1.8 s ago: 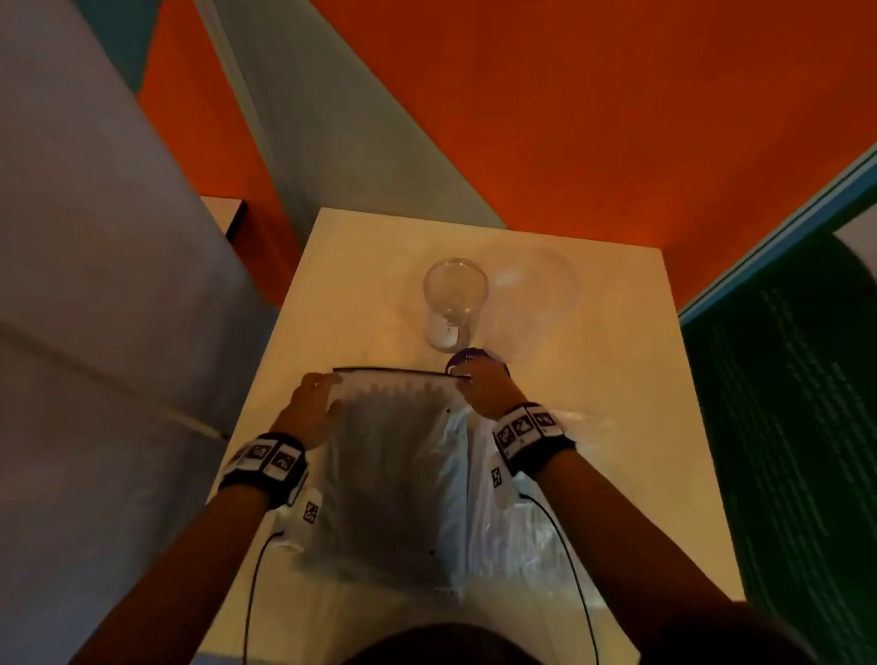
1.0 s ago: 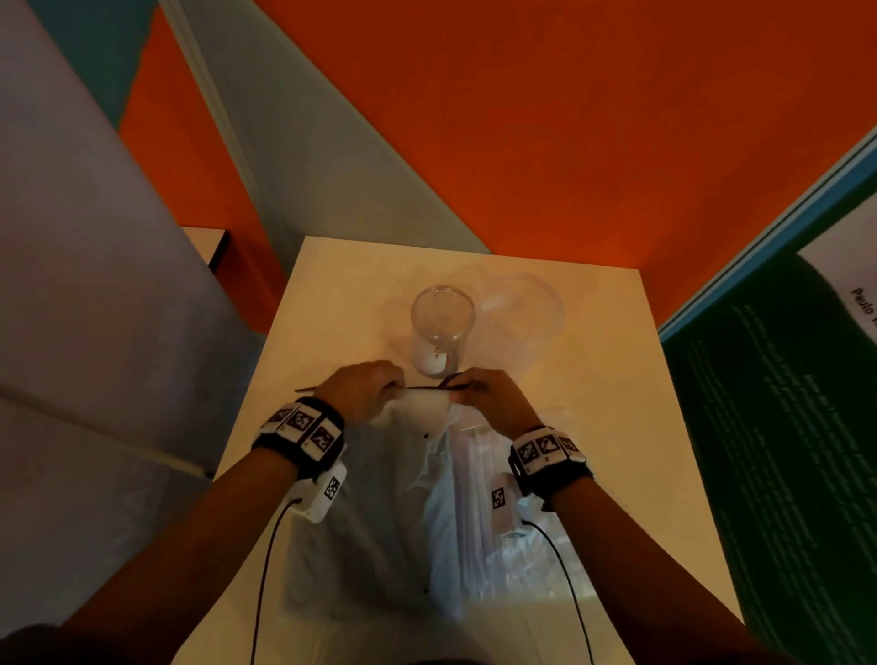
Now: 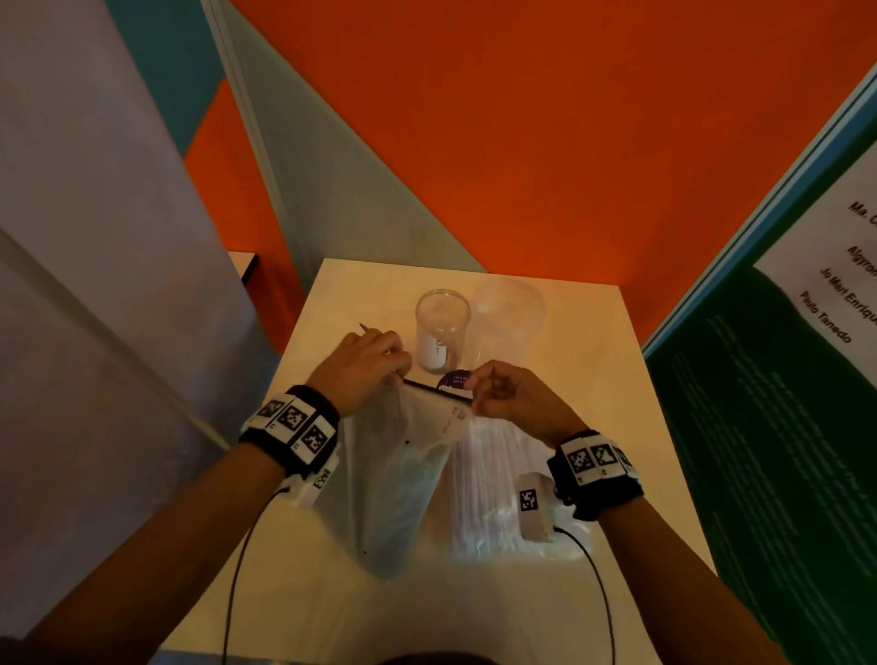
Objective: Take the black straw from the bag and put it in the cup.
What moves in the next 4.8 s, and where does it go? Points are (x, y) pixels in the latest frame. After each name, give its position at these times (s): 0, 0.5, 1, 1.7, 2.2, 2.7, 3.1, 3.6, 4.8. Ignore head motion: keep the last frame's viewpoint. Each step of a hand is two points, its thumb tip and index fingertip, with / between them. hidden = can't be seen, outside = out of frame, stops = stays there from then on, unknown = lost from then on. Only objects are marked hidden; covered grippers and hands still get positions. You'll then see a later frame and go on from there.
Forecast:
frosted zip bag of black straws: (388, 463) (378, 489) (407, 485) (412, 440) (369, 375) (399, 411) (429, 416) (435, 480) (435, 463)
clear pack of white straws: (504, 487) (504, 487) (504, 487) (504, 487) (473, 475) (369, 465) stops
large translucent plastic cup: (504, 322) (504, 322) (504, 322) (504, 322) (504, 322) (503, 316) (524, 357) (542, 394) (542, 394)
left hand: (397, 378)/(404, 373) (351, 357)/(375, 347) (445, 403)/(407, 373) (406, 394)/(382, 345) (335, 357)/(361, 315) (372, 377)/(398, 339) (414, 406)/(451, 355) (457, 471)/(443, 431) (476, 532)/(484, 474)
right hand: (474, 409)/(468, 390) (483, 448)/(467, 439) (441, 394)/(437, 386) (456, 403)/(443, 376) (475, 480)/(491, 436) (488, 356)/(492, 335) (536, 387)/(539, 380) (496, 450)/(496, 454) (487, 499)/(484, 500)

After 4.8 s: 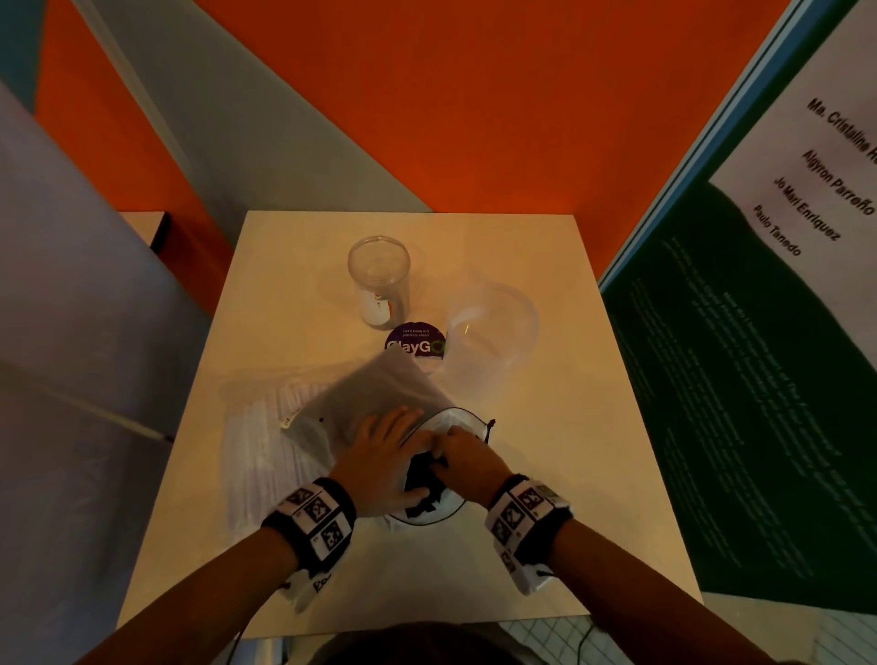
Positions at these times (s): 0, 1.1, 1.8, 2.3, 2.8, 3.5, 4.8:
frosted zip bag of black straws: (384, 425) (388, 427) (408, 431) (408, 431) (389, 424) (380, 437) (403, 444)
bunch of black straws: hidden (477, 407) (563, 267) (496, 347) stops
left hand: (427, 491)/(434, 431) (486, 427)/(477, 420) (454, 360)/(471, 327) (461, 380)/(458, 337) (412, 459)/(440, 434) (406, 463)/(419, 455) (465, 377)/(463, 378)
right hand: (438, 456)/(436, 457) (489, 405)/(491, 393) (576, 225)/(588, 202) (539, 291)/(555, 260) (453, 446)/(449, 453) (442, 461)/(458, 441) (504, 297)/(503, 274)

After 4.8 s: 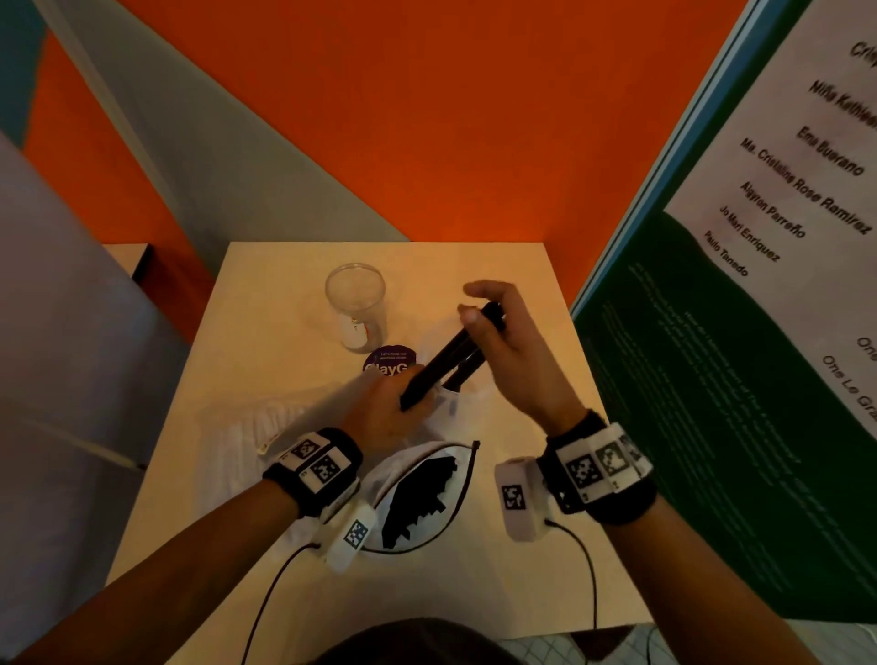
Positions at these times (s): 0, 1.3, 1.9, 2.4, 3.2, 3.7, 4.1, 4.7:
frosted zip bag of black straws: (377, 459) (373, 452) (358, 457) (358, 457) (364, 458) (383, 451) stops
bunch of black straws: (452, 357) (470, 358) (470, 358) (470, 358) (470, 358) (470, 358) hidden hidden
bunch of black straws: hidden hidden hidden hidden (486, 478) (494, 412) (502, 333) (498, 351)
left hand: (436, 392)/(435, 393) (419, 485)/(413, 443) (392, 480)/(402, 481) (399, 481)/(408, 482) (470, 505)/(472, 438) (476, 427)/(467, 422) (489, 379)/(479, 353) (430, 403)/(435, 381)
right hand: (466, 312)/(465, 291) (507, 383)/(519, 381) (407, 495)/(416, 482) (415, 496)/(427, 477) (525, 476)/(533, 482) (509, 332)/(487, 357) (512, 306)/(532, 278) (506, 324)/(514, 307)

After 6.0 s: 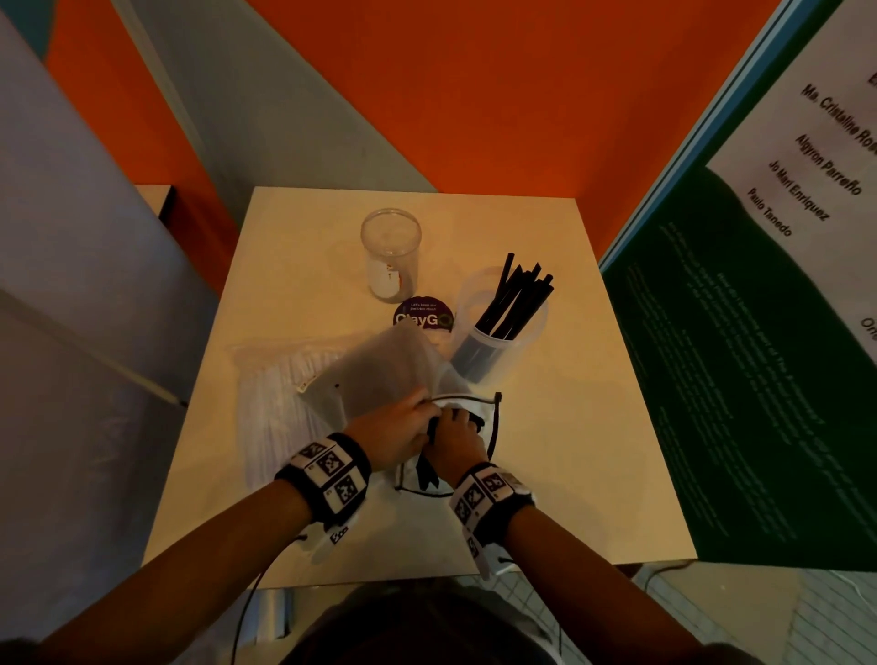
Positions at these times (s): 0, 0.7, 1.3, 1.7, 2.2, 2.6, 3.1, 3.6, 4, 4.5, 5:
frosted zip bag of black straws: (395, 398) (402, 396) (420, 385) (426, 386) (426, 386) (426, 386) (426, 386) (426, 386) (426, 386) (410, 391) (406, 396)
bunch of black straws: hidden hidden (519, 364) (518, 315) (577, 266) hidden hidden hidden hidden hidden hidden
left hand: (430, 436)/(443, 416) (442, 428)/(450, 416) (513, 385)/(507, 378) (509, 340)/(506, 348) (472, 351)/(479, 326) (469, 348)/(486, 314) (463, 357)/(483, 325) (461, 366)/(483, 323) (465, 406)/(465, 344) (437, 422)/(439, 406) (436, 427)/(437, 407)
right hand: (431, 438)/(445, 411) (442, 451)/(442, 418) (521, 363)/(520, 354) (520, 280)/(534, 255) (611, 214)/(618, 200) (496, 291)/(533, 249) (459, 278)/(451, 261) (499, 265)/(496, 265) (535, 289)/(522, 275) (443, 434)/(450, 413) (444, 440)/(450, 422)

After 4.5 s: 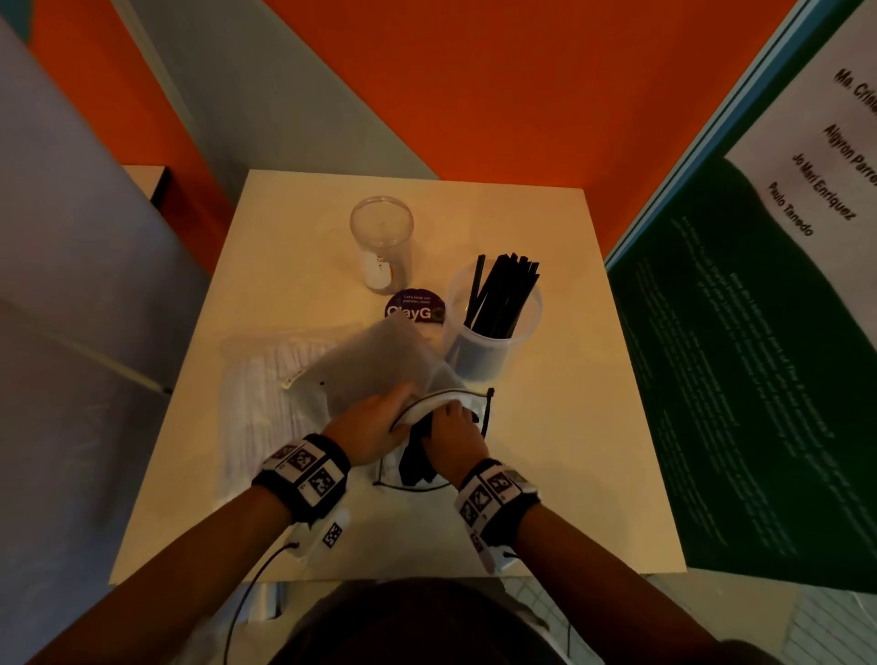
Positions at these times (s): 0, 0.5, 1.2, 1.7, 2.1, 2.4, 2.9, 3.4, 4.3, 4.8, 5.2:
frosted zip bag of black straws: (386, 392) (383, 397) (392, 394) (414, 394) (414, 394) (414, 394) (414, 394) (385, 394) (382, 399) (385, 403) (392, 400)
bunch of black straws: hidden hidden (508, 405) (506, 325) (572, 234) (547, 286) hidden hidden hidden hidden hidden
bunch of black straws: hidden hidden hidden hidden hidden hidden hidden hidden hidden (460, 436) (528, 411)
left hand: (418, 423)/(421, 407) (417, 428)/(418, 408) (498, 429)/(498, 416) (488, 356)/(483, 368) (496, 326)/(486, 278) (472, 337)/(463, 328) (472, 360)/(460, 319) (418, 427)/(415, 423) (419, 435)/(415, 428) (445, 443)/(448, 404) (515, 430)/(518, 402)
right hand: (427, 434)/(436, 412) (429, 440)/(437, 421) (514, 408)/(528, 395) (549, 244)/(514, 259) (592, 186)/(602, 181) (557, 248)/(566, 249) (537, 289)/(564, 267) (420, 449)/(418, 434) (422, 443)/(426, 449) (480, 442)/(486, 452) (566, 417)/(579, 423)

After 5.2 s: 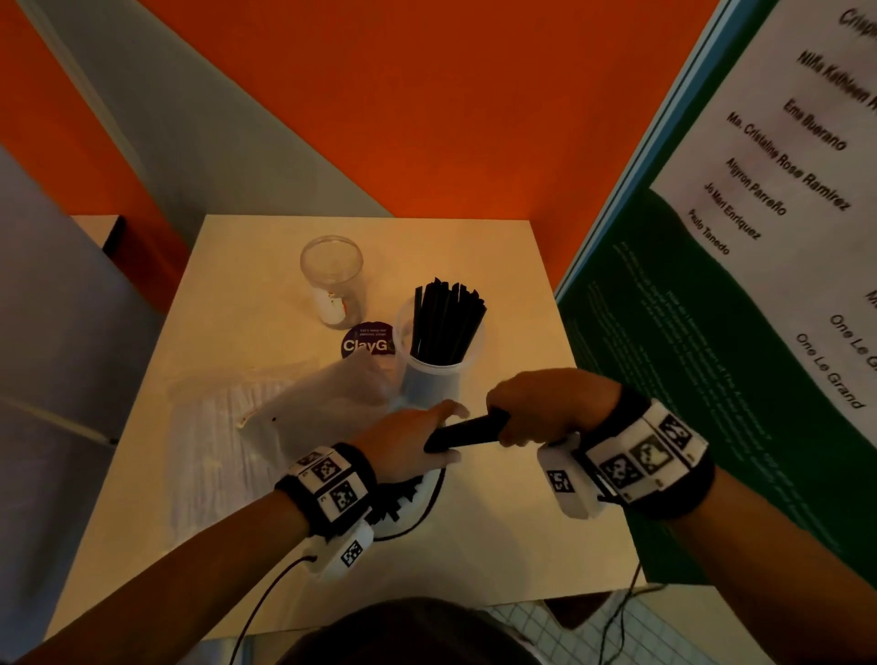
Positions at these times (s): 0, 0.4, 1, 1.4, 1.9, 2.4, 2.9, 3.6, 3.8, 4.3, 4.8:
bunch of black straws: (469, 432) (456, 360) (500, 290) hidden hidden hidden hidden hidden hidden hidden hidden
bunch of black straws: hidden hidden hidden hidden hidden hidden hidden (421, 471) (456, 443) (444, 362) (495, 261)
left hand: (463, 453)/(465, 424) (442, 386)/(432, 395) (408, 410)/(420, 338) (414, 438)/(410, 357) (366, 477)/(378, 421) (371, 473)/(380, 443) (370, 482)/(379, 436) (421, 498)/(436, 429) (452, 473)/(464, 438) (434, 388)/(427, 397) (430, 367)/(423, 325)
right hand: (504, 436)/(517, 440) (485, 278)/(448, 311) (506, 265)/(518, 218) (480, 318)/(491, 280) (401, 493)/(407, 500) (373, 478)/(373, 479) (382, 482)/(384, 489) (450, 479)/(456, 494) (481, 448)/(486, 439) (460, 285)/(440, 290) (514, 220)/(543, 191)

